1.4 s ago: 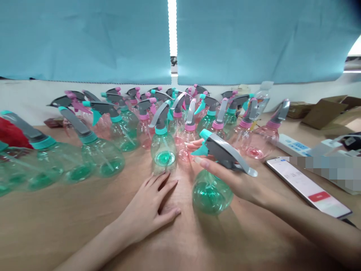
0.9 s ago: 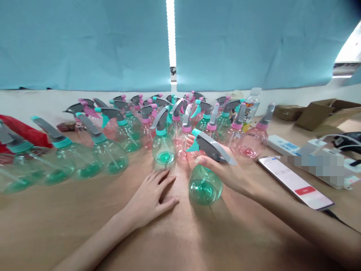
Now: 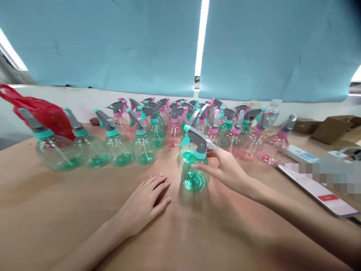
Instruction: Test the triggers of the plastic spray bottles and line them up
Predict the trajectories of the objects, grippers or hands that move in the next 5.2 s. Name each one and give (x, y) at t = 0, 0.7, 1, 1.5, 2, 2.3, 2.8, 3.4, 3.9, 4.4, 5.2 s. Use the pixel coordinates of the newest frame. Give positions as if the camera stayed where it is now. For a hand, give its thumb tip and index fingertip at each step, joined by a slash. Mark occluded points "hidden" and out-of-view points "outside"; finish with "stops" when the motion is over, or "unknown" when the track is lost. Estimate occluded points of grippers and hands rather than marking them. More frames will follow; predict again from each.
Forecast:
green spray bottle: (196, 166) (168, 146) (167, 145) (167, 140) stops
green spray bottle: (187, 145) (187, 145) (187, 145) (187, 145) (190, 142) (191, 144) (191, 144) (200, 157) (225, 175) (249, 171) (247, 163)
left hand: (170, 198)/(172, 183) (152, 198)/(157, 185) (152, 198)/(156, 185) (153, 196)/(156, 185) (160, 196)/(164, 187) (171, 173)/(168, 169) (172, 148)/(157, 137) (177, 154)/(164, 142) (228, 204)/(220, 172) (247, 201)/(243, 170) (212, 194)/(216, 167)
right hand: (195, 165)/(197, 155) (162, 140)/(169, 132) (161, 141)/(170, 133) (186, 137)/(195, 131) (187, 136)/(194, 135) (188, 140)/(194, 138) (189, 141)/(191, 136) (200, 156)/(197, 149) (232, 181)/(220, 163) (240, 149)/(248, 150) (236, 154)/(227, 144)

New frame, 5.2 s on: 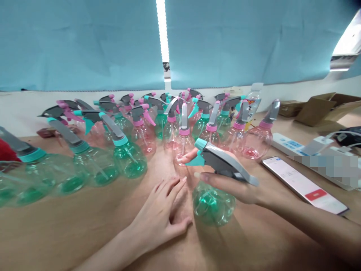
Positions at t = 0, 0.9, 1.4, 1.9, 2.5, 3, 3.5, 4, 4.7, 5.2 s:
green spray bottle: (215, 191) (215, 190) (213, 176) (214, 176) (216, 175) (215, 183) stops
right hand: (201, 177)/(188, 165) (199, 172)/(204, 171) (198, 159)/(192, 147) (198, 163)/(199, 160) (197, 162)/(186, 147) (198, 176)/(191, 168) (196, 174)/(185, 156) (199, 175)/(189, 164) (200, 176)/(190, 163) (202, 176)/(192, 160)

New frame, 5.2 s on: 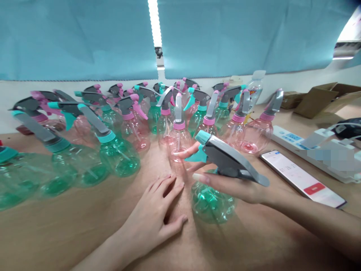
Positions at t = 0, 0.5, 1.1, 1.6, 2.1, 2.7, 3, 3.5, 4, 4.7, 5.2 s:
green spray bottle: (214, 187) (214, 188) (214, 188) (214, 189) (215, 188) (214, 188) (215, 188) (215, 188) (218, 188) (216, 171) (216, 172)
right hand: (197, 178)/(185, 160) (196, 178)/(185, 166) (198, 180)/(187, 159) (198, 179)/(187, 160) (197, 178)/(187, 160) (196, 174)/(181, 143) (197, 173)/(182, 145) (198, 173)/(188, 159) (200, 169)/(192, 162) (198, 156)/(189, 142) (199, 164)/(186, 148)

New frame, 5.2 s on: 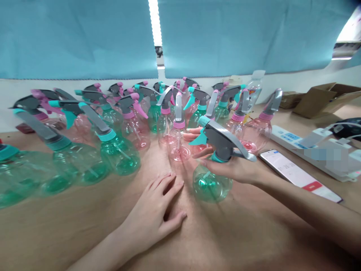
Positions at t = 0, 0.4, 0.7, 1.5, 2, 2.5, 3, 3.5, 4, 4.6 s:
right hand: (198, 162)/(186, 146) (196, 162)/(189, 141) (196, 166)/(182, 143) (205, 167)/(184, 148) (204, 168)/(183, 143) (203, 170)/(179, 145) (202, 168)/(183, 140) (199, 168)/(183, 142) (199, 167)/(183, 143) (205, 168)/(193, 158)

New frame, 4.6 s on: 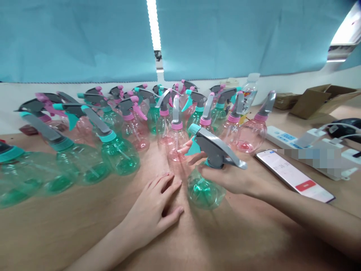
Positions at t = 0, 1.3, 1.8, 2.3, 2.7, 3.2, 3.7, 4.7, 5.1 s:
green spray bottle: (208, 175) (161, 183) (148, 161) (146, 151) (143, 149) (146, 148) (148, 146) (150, 144) (150, 144)
pink spray bottle: (177, 138) (177, 138) (177, 138) (177, 138) (177, 138) (177, 138) (177, 138) (175, 138) (179, 150)
left hand: (179, 207)/(183, 184) (175, 204)/(155, 167) (130, 198)/(131, 183) (128, 203)/(134, 194) (130, 202)/(136, 194) (139, 183)/(137, 170) (141, 189)/(142, 176) (141, 188)/(143, 177) (150, 193)/(151, 182)
right hand: (201, 168)/(188, 157) (143, 193)/(153, 165) (137, 158)/(150, 143) (138, 145)/(149, 133) (138, 150)/(153, 133) (139, 153)/(154, 135) (140, 150)/(151, 131) (167, 134)/(178, 126) (173, 146)/(186, 143)

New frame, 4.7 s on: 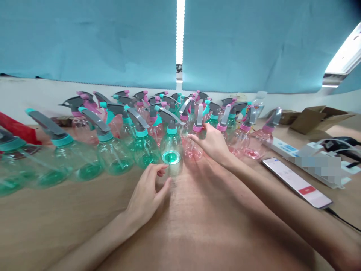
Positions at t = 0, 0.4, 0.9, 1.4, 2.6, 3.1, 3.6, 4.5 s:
pink spray bottle: (195, 139) (201, 147) (224, 179) (242, 180) (237, 165) stops
left hand: (167, 178)/(169, 168) (175, 183)/(177, 173) (233, 204)/(217, 161) (250, 210)/(232, 163) (214, 203)/(211, 181) stops
right hand: (189, 134)/(197, 129) (196, 144)/(206, 143) (236, 194)/(223, 173) (230, 165)/(216, 140) (224, 149)/(215, 143) (225, 150)/(214, 140) (223, 152)/(214, 143) (223, 153)/(214, 143)

